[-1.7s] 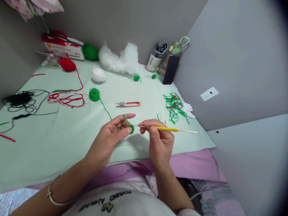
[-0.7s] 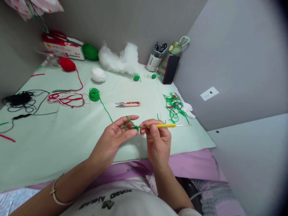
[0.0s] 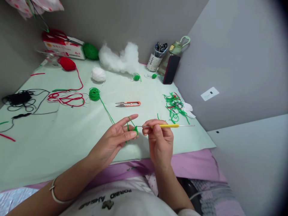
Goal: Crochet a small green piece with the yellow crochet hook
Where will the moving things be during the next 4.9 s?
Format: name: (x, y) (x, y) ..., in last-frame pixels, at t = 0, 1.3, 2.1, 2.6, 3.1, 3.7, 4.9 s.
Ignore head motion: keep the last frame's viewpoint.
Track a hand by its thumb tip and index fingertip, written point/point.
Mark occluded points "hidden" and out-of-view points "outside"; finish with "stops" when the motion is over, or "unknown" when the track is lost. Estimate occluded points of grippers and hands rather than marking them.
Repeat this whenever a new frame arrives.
yellow crochet hook: (166, 126) (162, 134) (166, 147) (160, 149) (163, 133) (162, 132) (165, 132)
left hand: (139, 131)/(138, 116) (141, 131)/(135, 112) (137, 129)/(133, 112) (137, 129)/(133, 112) (140, 129)/(138, 115) (142, 130)/(140, 117) (140, 127)/(138, 114)
right hand: (155, 123)/(150, 125) (146, 129)/(141, 129) (147, 138)/(141, 133) (142, 137)/(135, 132) (149, 127)/(141, 127) stops

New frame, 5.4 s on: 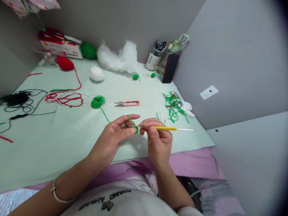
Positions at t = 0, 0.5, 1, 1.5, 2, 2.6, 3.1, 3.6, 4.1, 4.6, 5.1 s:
yellow crochet hook: (164, 128) (164, 123) (153, 159) (165, 131) (163, 128) (170, 129) (167, 143) (144, 150) (122, 129) (122, 131) (115, 133)
small green crochet piece: (136, 130) (136, 131) (136, 129) (136, 129) (136, 130) (135, 130) (133, 129) (111, 133) (73, 140) (79, 139) (84, 141)
left hand: (138, 127)/(138, 117) (138, 128)/(138, 117) (139, 127)/(137, 114) (140, 128)/(139, 116) (138, 128)/(139, 117) (137, 128)/(138, 118) (134, 126)/(137, 116) (117, 132)/(118, 123) (73, 132)/(84, 111) (82, 134)/(88, 117) (82, 134)/(95, 110)
right hand: (151, 125)/(144, 127) (155, 123)/(146, 125) (137, 138)/(131, 131) (148, 126)/(140, 125) (150, 125)/(144, 125) (155, 126)/(147, 126) (148, 135)/(141, 131) (123, 140)/(111, 136) (101, 126)/(86, 132) (102, 129)/(93, 135) (97, 131)/(86, 132)

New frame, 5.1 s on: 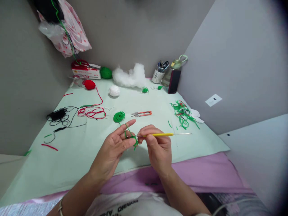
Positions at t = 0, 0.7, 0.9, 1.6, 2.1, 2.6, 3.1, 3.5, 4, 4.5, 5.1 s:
yellow crochet hook: (161, 134) (168, 137) (156, 146) (158, 140) (161, 148) (172, 131) (166, 130) (166, 125) (166, 124) (167, 148) (167, 134)
small green crochet piece: (135, 142) (132, 135) (135, 132) (140, 137) (141, 140) (135, 134) (142, 134) stops
left hand: (138, 137)/(135, 121) (137, 130)/(138, 123) (140, 131)/(133, 116) (142, 132)/(135, 117) (142, 130)/(143, 124) (139, 129)/(137, 120) (145, 131)/(140, 119) (143, 130)/(140, 122) (141, 129)/(141, 123) (140, 133)/(137, 122) (144, 131)/(140, 121)
right hand: (148, 134)/(142, 135) (149, 133)/(143, 131) (145, 135)/(139, 132) (145, 134)/(139, 131) (145, 137)/(140, 130) (156, 129)/(149, 130) (154, 128)/(147, 130) (156, 124)/(150, 126) (159, 124)/(152, 128) (151, 140)/(144, 135) (151, 133)/(145, 131)

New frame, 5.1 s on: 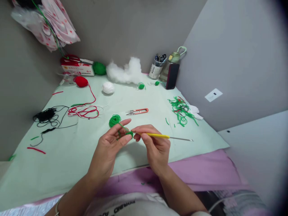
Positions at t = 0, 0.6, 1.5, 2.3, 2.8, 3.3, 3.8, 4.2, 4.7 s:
yellow crochet hook: (158, 136) (158, 130) (159, 153) (144, 158) (158, 132) (162, 129) (165, 140) (165, 138) (151, 156)
right hand: (140, 134)/(132, 132) (143, 130)/(136, 131) (140, 145)/(131, 139) (137, 141)/(127, 139) (144, 131)/(137, 132) (151, 129)/(143, 132) (148, 138)/(140, 135) (149, 136)/(140, 135) (138, 143)/(130, 139)

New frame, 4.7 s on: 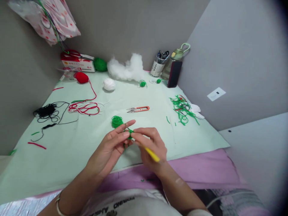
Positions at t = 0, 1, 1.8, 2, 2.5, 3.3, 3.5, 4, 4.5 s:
yellow crochet hook: (152, 154) (160, 127) (166, 131) (157, 135) (157, 132) (145, 161) (165, 137) (166, 130) (146, 156)
left hand: (132, 130)/(134, 121) (133, 132)/(132, 122) (131, 130)/(132, 121) (135, 133)/(134, 122) (134, 132)/(133, 122) (132, 131)/(126, 116) (133, 129)/(135, 122) (130, 130)/(129, 119) (135, 131)/(135, 120)
right hand: (139, 141)/(130, 137) (147, 127)/(140, 128) (149, 131)/(140, 130) (141, 132)/(134, 132) (144, 131)/(138, 131) (135, 141)/(127, 138) (148, 133)/(140, 131) (153, 128)/(145, 131) (137, 140)/(130, 135)

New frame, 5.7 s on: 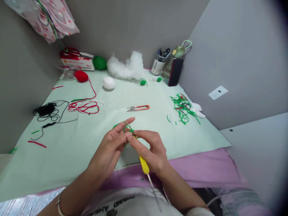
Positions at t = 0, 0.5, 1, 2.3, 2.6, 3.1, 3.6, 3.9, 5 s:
yellow crochet hook: (144, 164) (147, 154) (161, 128) (167, 131) (153, 148) (161, 133) (167, 141) (141, 160) (162, 129)
left hand: (132, 130)/(133, 118) (135, 130)/(134, 119) (134, 133)/(133, 121) (130, 128)/(131, 117) (135, 130)/(132, 117) (137, 134)/(135, 120) (132, 131)/(132, 122) (133, 131)/(135, 121) (134, 132)/(133, 120)
right hand: (134, 143)/(126, 139) (136, 139)/(128, 133) (147, 128)/(139, 128) (154, 129)/(144, 129) (138, 137)/(131, 131) (145, 130)/(138, 129) (148, 138)/(139, 133) (134, 143)/(125, 139) (147, 128)/(141, 128)

